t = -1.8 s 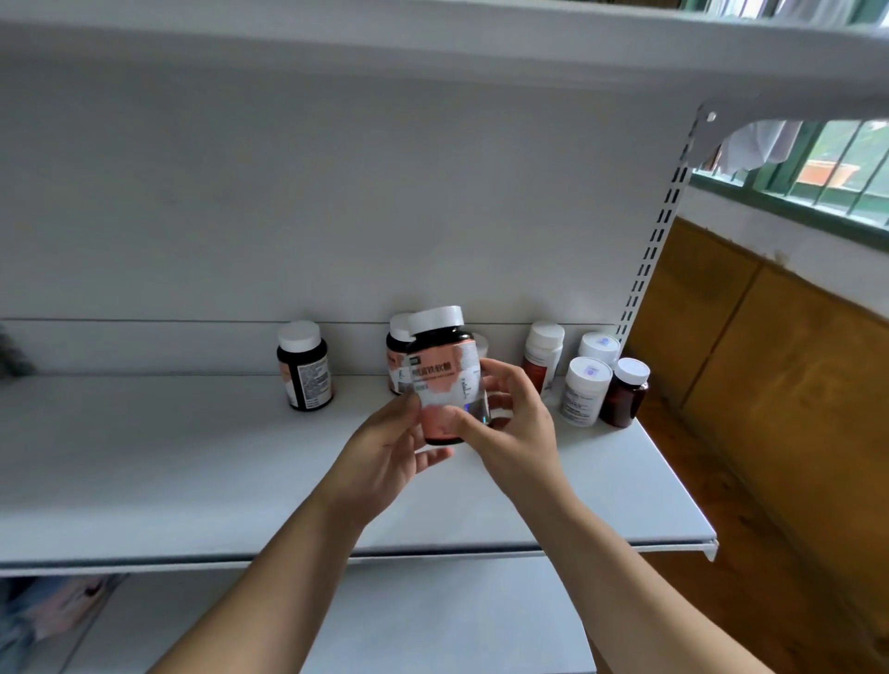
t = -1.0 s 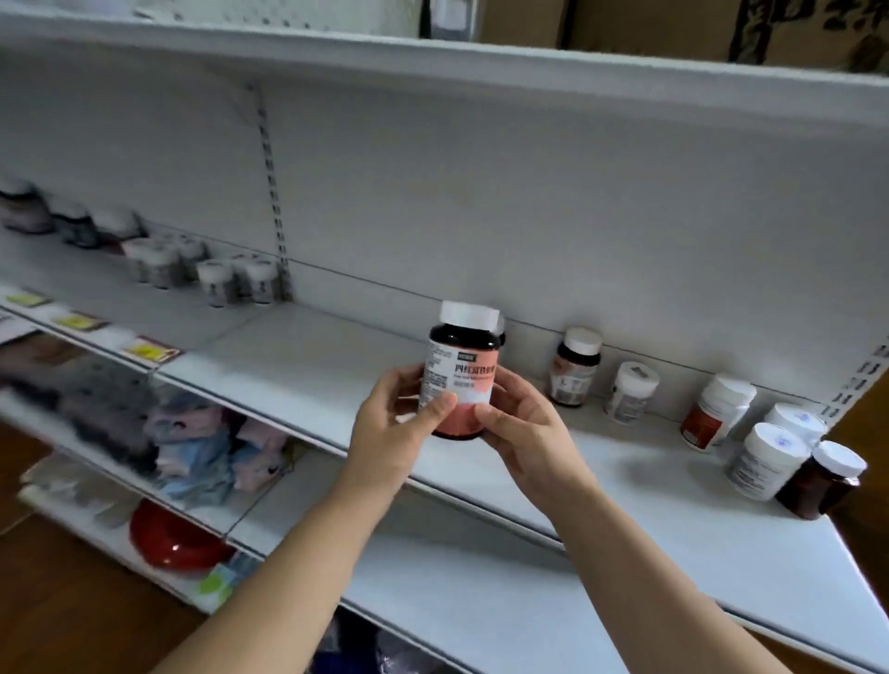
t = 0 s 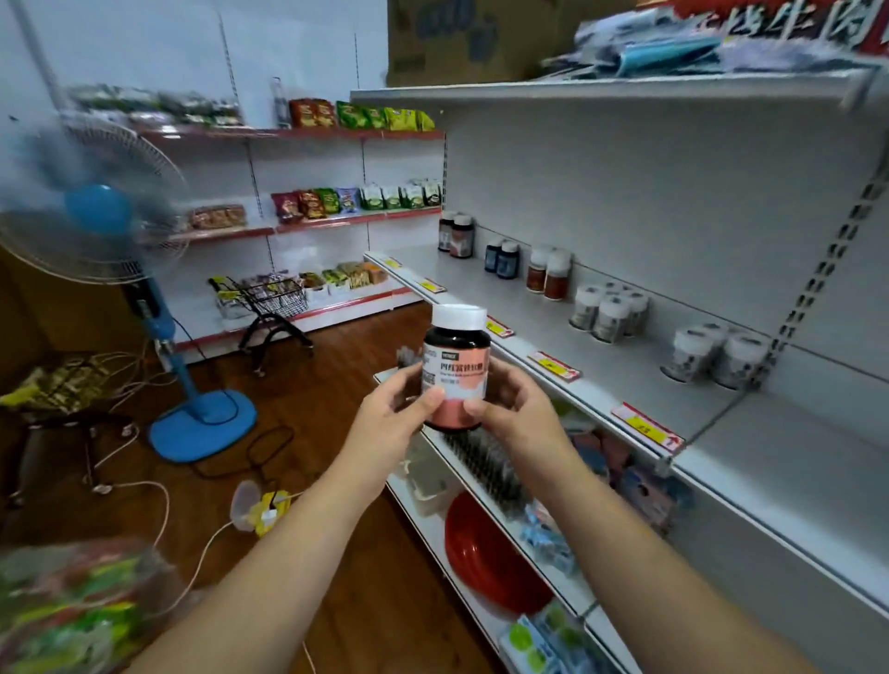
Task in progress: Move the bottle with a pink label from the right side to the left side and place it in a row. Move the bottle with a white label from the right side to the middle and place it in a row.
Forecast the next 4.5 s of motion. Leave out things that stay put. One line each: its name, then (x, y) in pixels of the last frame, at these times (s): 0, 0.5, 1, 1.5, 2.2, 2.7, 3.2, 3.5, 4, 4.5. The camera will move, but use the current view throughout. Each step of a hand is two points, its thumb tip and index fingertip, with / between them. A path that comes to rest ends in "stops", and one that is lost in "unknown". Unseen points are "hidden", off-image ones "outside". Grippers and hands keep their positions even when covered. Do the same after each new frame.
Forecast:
dark bottle with pink label and white cap: (456, 367) (414, 257) (403, 221) (419, 227) (429, 230) (430, 230) (429, 231) (429, 231) hidden hidden
left hand: (443, 389)/(441, 359) (406, 270)/(407, 256) (395, 227)/(403, 220) (415, 236)/(421, 229) (423, 240)/(433, 234) (422, 239)/(432, 233) (415, 235)/(424, 230) (454, 271)/(468, 264) (666, 405)/(698, 392) outside
right hand: (456, 408)/(470, 359) (416, 280)/(427, 256) (403, 239)/(414, 222) (410, 238)/(427, 231) (421, 240)/(433, 238) (425, 243)/(440, 240) (426, 239)/(447, 238) (468, 276)/(490, 273) (677, 436)/(731, 444) outside

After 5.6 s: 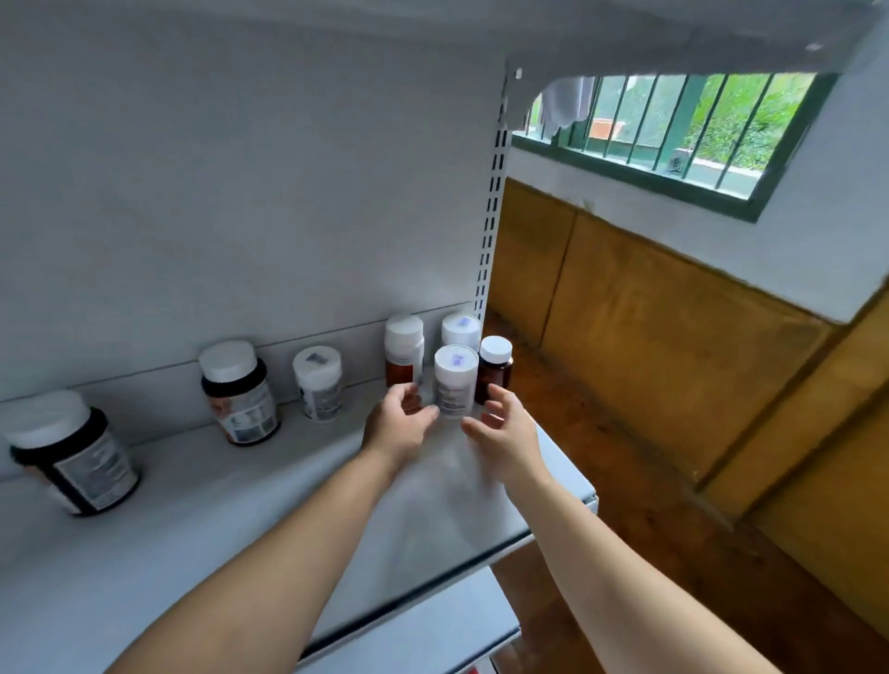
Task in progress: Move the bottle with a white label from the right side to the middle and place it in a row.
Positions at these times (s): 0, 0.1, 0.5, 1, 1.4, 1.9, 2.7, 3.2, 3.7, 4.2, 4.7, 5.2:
white bottle with white and gold label: (454, 381) (454, 381) (454, 380) (441, 381) (440, 375) (388, 377) (82, 556) hidden hidden hidden hidden hidden
left hand: (439, 408)/(420, 384) (446, 406)/(425, 384) (451, 414)/(437, 379) (429, 411)/(418, 384) (434, 407)/(430, 373) (369, 392)/(367, 380) (24, 597)/(70, 563) unknown
right hand: (457, 422)/(485, 387) (456, 421)/(484, 383) (454, 414)/(460, 380) (442, 405)/(451, 381) (452, 384)/(439, 369) (417, 399)/(374, 373) (105, 618)/(99, 538) unknown

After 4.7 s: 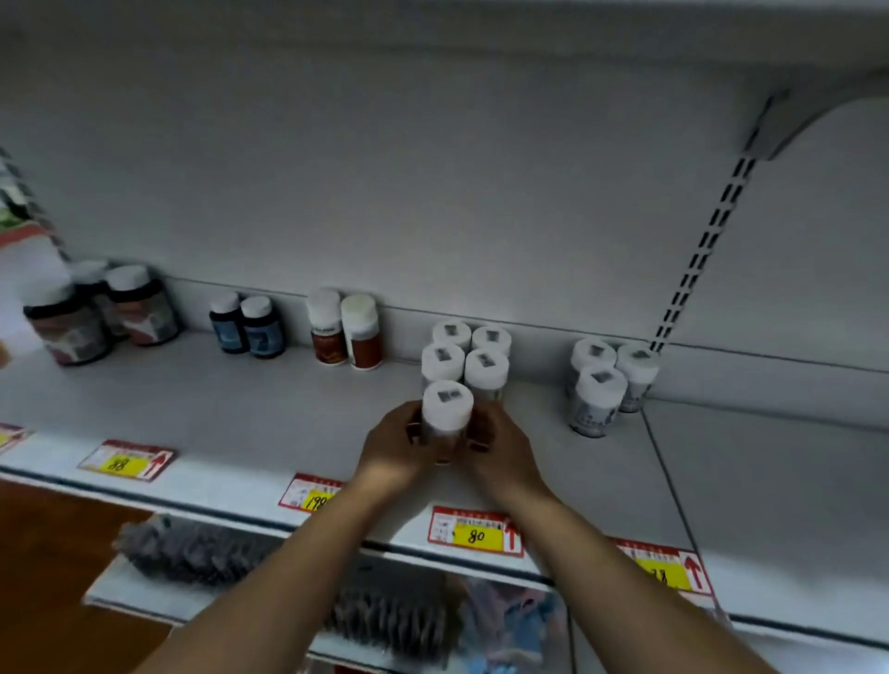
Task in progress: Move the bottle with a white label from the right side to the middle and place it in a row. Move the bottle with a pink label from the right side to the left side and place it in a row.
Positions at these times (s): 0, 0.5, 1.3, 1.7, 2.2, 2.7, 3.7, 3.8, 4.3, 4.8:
white bottle with white and gold label: (446, 417) (451, 411) (461, 407) (449, 392) stops
left hand: (458, 433)/(440, 417) (454, 433)/(437, 402) (460, 425)/(432, 406) (545, 452)/(521, 425) outside outside outside outside outside outside
right hand: (440, 434)/(450, 410) (440, 433)/(455, 411) (480, 429)/(489, 410) (586, 452)/(605, 433) outside outside outside outside outside outside

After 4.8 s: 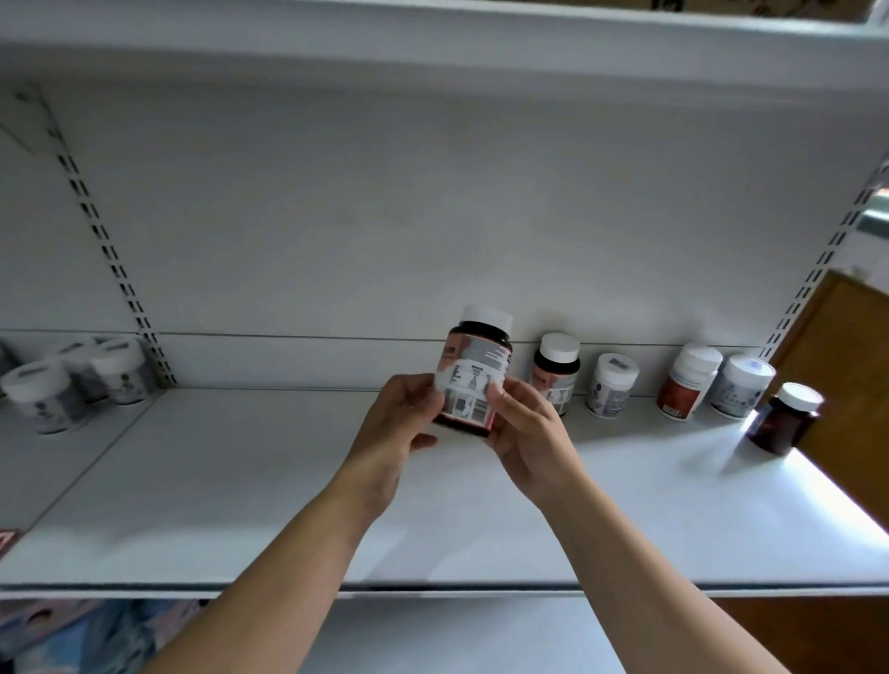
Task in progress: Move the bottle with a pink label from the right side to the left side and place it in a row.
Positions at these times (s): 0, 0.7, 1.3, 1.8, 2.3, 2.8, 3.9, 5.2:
dark bottle with pink label and white cap: (472, 371) (461, 387) (397, 401) outside hidden hidden outside outside
left hand: (450, 401)/(445, 387) (446, 416)/(438, 391) (383, 450)/(398, 411) outside unknown
right hand: (484, 388)/(462, 374) (479, 396)/(452, 377) (398, 420)/(410, 375) (25, 564)/(6, 513) unknown

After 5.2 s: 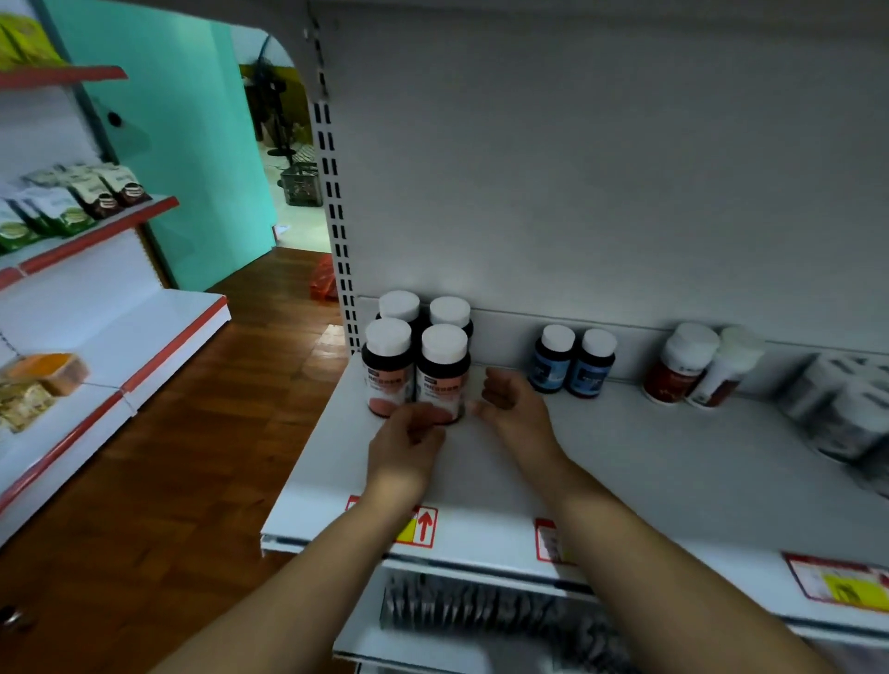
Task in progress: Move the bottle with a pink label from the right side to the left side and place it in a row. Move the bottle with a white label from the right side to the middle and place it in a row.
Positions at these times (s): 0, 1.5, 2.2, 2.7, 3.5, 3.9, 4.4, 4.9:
left hand: (438, 423)/(442, 409) outside outside outside outside outside outside outside
right hand: (464, 403)/(482, 373) outside outside outside outside outside outside outside

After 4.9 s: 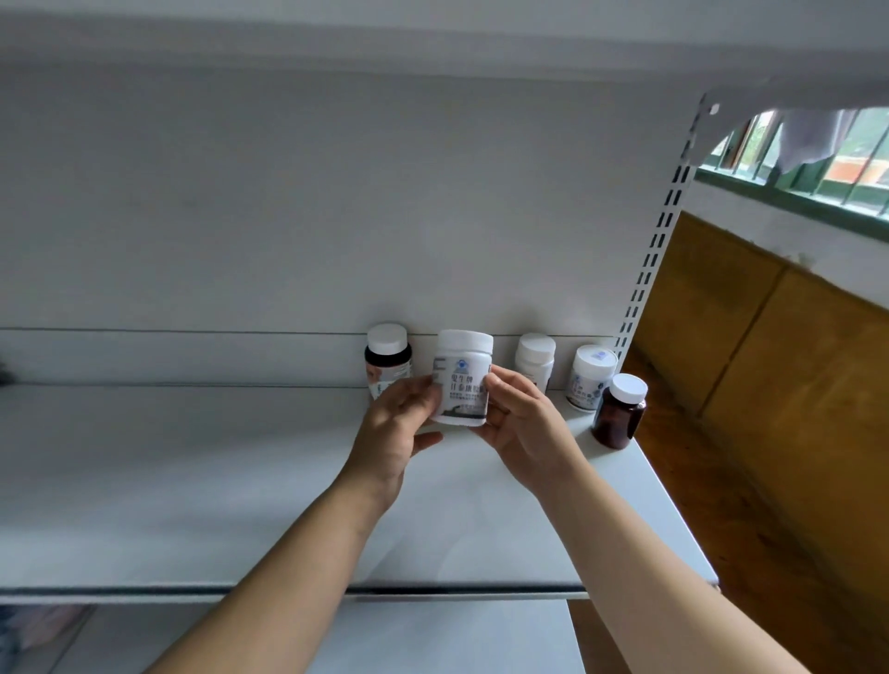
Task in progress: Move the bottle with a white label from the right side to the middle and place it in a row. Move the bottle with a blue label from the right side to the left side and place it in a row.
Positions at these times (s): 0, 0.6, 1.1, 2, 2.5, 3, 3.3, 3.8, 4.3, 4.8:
white bottle with white and grey label: (461, 378) (223, 454) outside outside outside outside outside outside hidden hidden
left hand: (434, 386)/(440, 379) (200, 476)/(218, 463) outside outside outside outside outside outside (287, 617)/(324, 546) (587, 456)/(584, 430)
right hand: (477, 378)/(458, 372) (243, 454)/(241, 435) outside outside outside outside outside outside/(9, 413) (356, 613)/(383, 576) (635, 462)/(653, 443)

